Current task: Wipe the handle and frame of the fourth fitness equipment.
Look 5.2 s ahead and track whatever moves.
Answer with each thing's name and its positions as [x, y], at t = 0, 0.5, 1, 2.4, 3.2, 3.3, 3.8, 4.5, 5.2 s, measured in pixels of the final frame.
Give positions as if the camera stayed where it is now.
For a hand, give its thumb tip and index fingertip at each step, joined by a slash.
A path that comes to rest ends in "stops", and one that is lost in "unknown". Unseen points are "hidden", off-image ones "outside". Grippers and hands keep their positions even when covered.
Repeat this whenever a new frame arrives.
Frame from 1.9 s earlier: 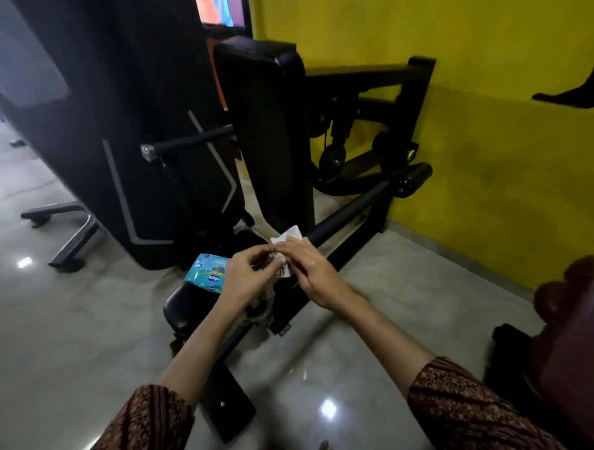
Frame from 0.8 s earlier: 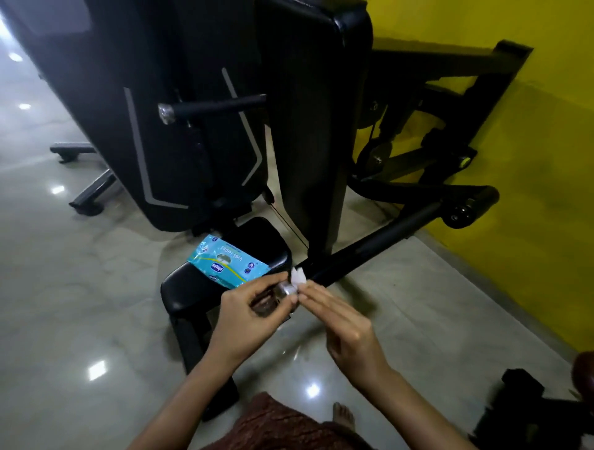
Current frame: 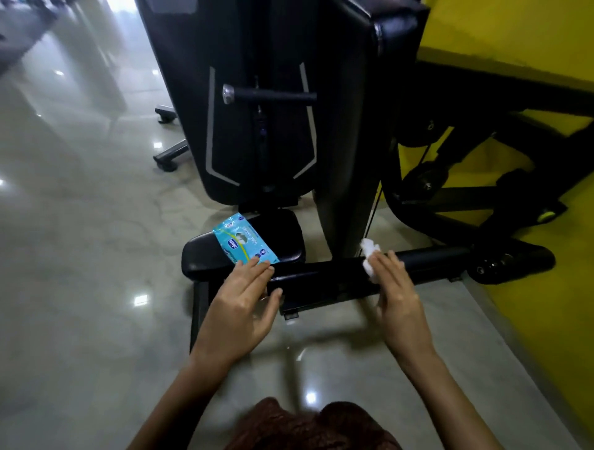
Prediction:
white wet wipe: [369, 256] [376, 253] [408, 247] [447, 238] [434, 243] [403, 247] [353, 252] [262, 262] [271, 276]
left hand: [275, 287]/[269, 268] [324, 281]/[313, 264] [368, 272]/[353, 256] [383, 273]/[366, 255] [361, 276]/[351, 259] [347, 280]/[340, 262] [259, 302]/[245, 282] [254, 301]/[241, 272] [262, 309]/[234, 279]
right hand: [386, 290]/[372, 252] [409, 279]/[382, 253] [441, 275]/[424, 249] [451, 267]/[442, 245] [437, 284]/[423, 253] [424, 279]/[400, 252] [301, 275]/[278, 254] [296, 289]/[263, 275] [305, 294]/[284, 289]

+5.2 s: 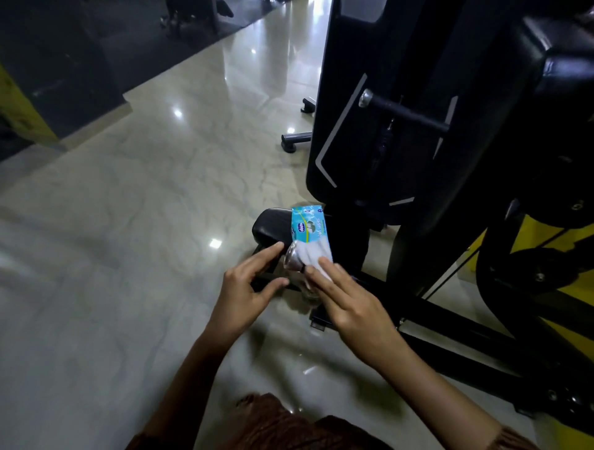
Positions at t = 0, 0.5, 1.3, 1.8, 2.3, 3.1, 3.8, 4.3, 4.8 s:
white wet wipe: [313, 256] [315, 259] [353, 275] [364, 279] [356, 269] [499, 329] [517, 343] [466, 318] hidden
left hand: [291, 278]/[283, 240] [298, 268]/[303, 241] [299, 267]/[302, 240] [299, 268]/[303, 241] [301, 270]/[308, 247] [442, 328]/[439, 304] [447, 330]/[439, 304] [440, 315]/[425, 288] [415, 303]/[397, 276]
right hand: [334, 288]/[319, 275] [327, 265]/[312, 254] [361, 296]/[352, 282] [363, 309]/[355, 287] [357, 302]/[347, 280] [492, 360]/[489, 328] [534, 364]/[521, 330] [478, 340]/[450, 320] [496, 325]/[490, 340]

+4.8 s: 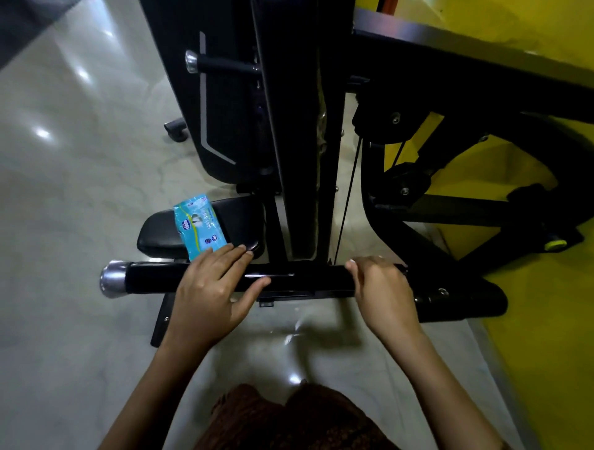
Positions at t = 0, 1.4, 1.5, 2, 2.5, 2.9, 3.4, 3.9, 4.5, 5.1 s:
white wet wipe: hidden [192, 261] [145, 253] [193, 260] [154, 275] [181, 269] [164, 264] [295, 271] [382, 269] [382, 273]
left hand: [261, 274]/[243, 252] [101, 282]/[102, 259] [101, 283]/[104, 260] [103, 284]/[105, 260] [101, 292]/[106, 261] [112, 292]/[114, 261] [123, 288]/[128, 265] [206, 290]/[208, 269] [272, 289]/[272, 266] [300, 291]/[300, 265]
right hand: [344, 262]/[348, 275] [197, 295]/[178, 265] [147, 262]/[140, 240] [200, 281]/[168, 282] [167, 312]/[149, 288] [192, 304]/[182, 288] [176, 298]/[158, 277] [299, 303]/[291, 283] [394, 299]/[384, 278] [398, 304]/[377, 288]

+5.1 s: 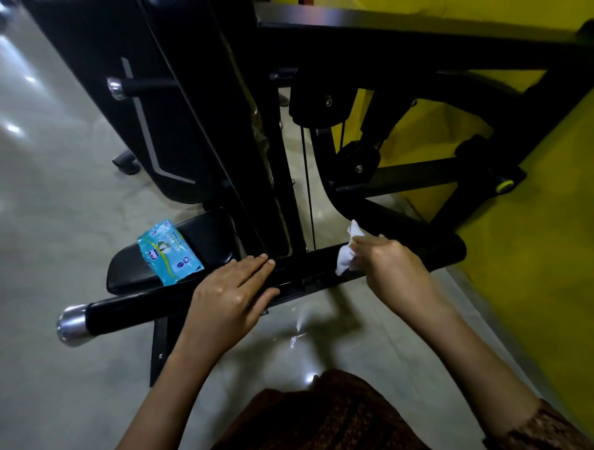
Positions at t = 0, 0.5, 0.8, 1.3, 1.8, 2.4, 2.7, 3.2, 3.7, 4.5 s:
white wet wipe: [349, 249] [317, 257] [291, 271] outside outside outside outside outside [56, 46] [179, 47]
left hand: [273, 286]/[268, 261] [269, 282]/[258, 259] [245, 290]/[234, 270] outside outside outside outside outside [28, 53]/[37, 36] [174, 46]/[188, 36]
right hand: [370, 273]/[348, 264] [341, 279]/[321, 255] [303, 281]/[290, 278] outside outside outside outside outside [51, 43]/[63, 44] [176, 39]/[188, 40]

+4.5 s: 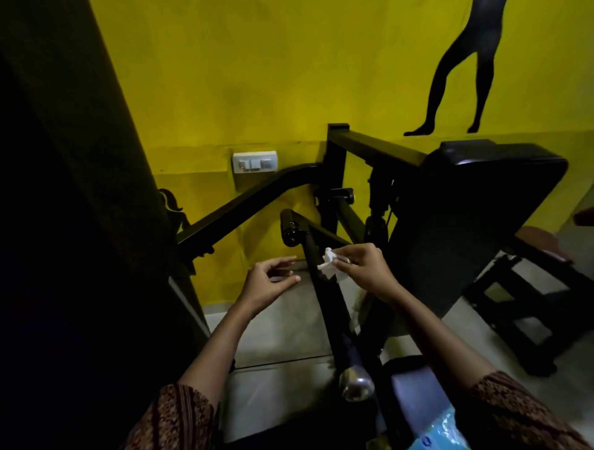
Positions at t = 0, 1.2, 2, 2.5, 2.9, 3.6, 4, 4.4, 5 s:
white wet wipe: [329, 263] [306, 238] [309, 246] [308, 242] [311, 246] [304, 239] [314, 268] [326, 303] [345, 309]
left hand: [298, 277]/[296, 256] [297, 231]/[303, 224] [297, 232]/[304, 226] [296, 231]/[304, 227] [296, 231]/[303, 226] [296, 232]/[303, 226] [308, 251]/[313, 242] [321, 276]/[329, 269] [322, 279]/[330, 274]
right hand: [332, 256]/[332, 248] [304, 251]/[300, 250] [296, 269]/[299, 260] [305, 243]/[303, 243] [308, 248]/[306, 236] [304, 245]/[305, 233] [310, 275]/[312, 272] [322, 312]/[327, 307] [335, 311]/[333, 309]

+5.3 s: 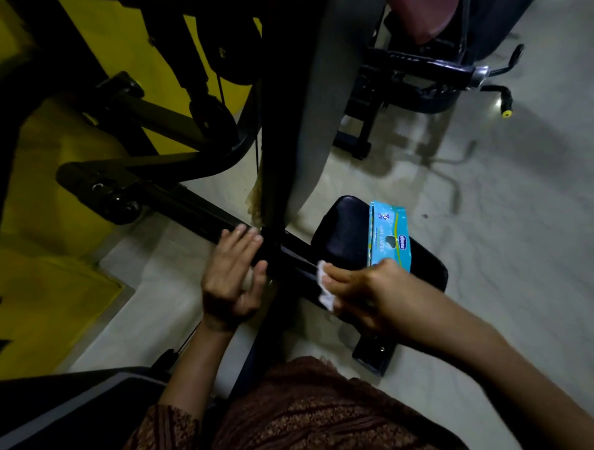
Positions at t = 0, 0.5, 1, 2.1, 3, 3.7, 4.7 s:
white wet wipe: [325, 285] [346, 298] [356, 301] [387, 325] [240, 238] [273, 248] [294, 266]
left hand: [260, 255]/[256, 233] [290, 276]/[286, 250] [290, 276]/[286, 251] [291, 274]/[287, 249] [201, 224]/[203, 201] [201, 225]/[206, 204] [263, 260]/[272, 243]
right hand: [332, 309]/[320, 290] [357, 306]/[345, 289] [359, 299]/[354, 300] [401, 344]/[384, 316] [243, 263]/[235, 245] [268, 267]/[266, 251] [299, 288]/[294, 275]

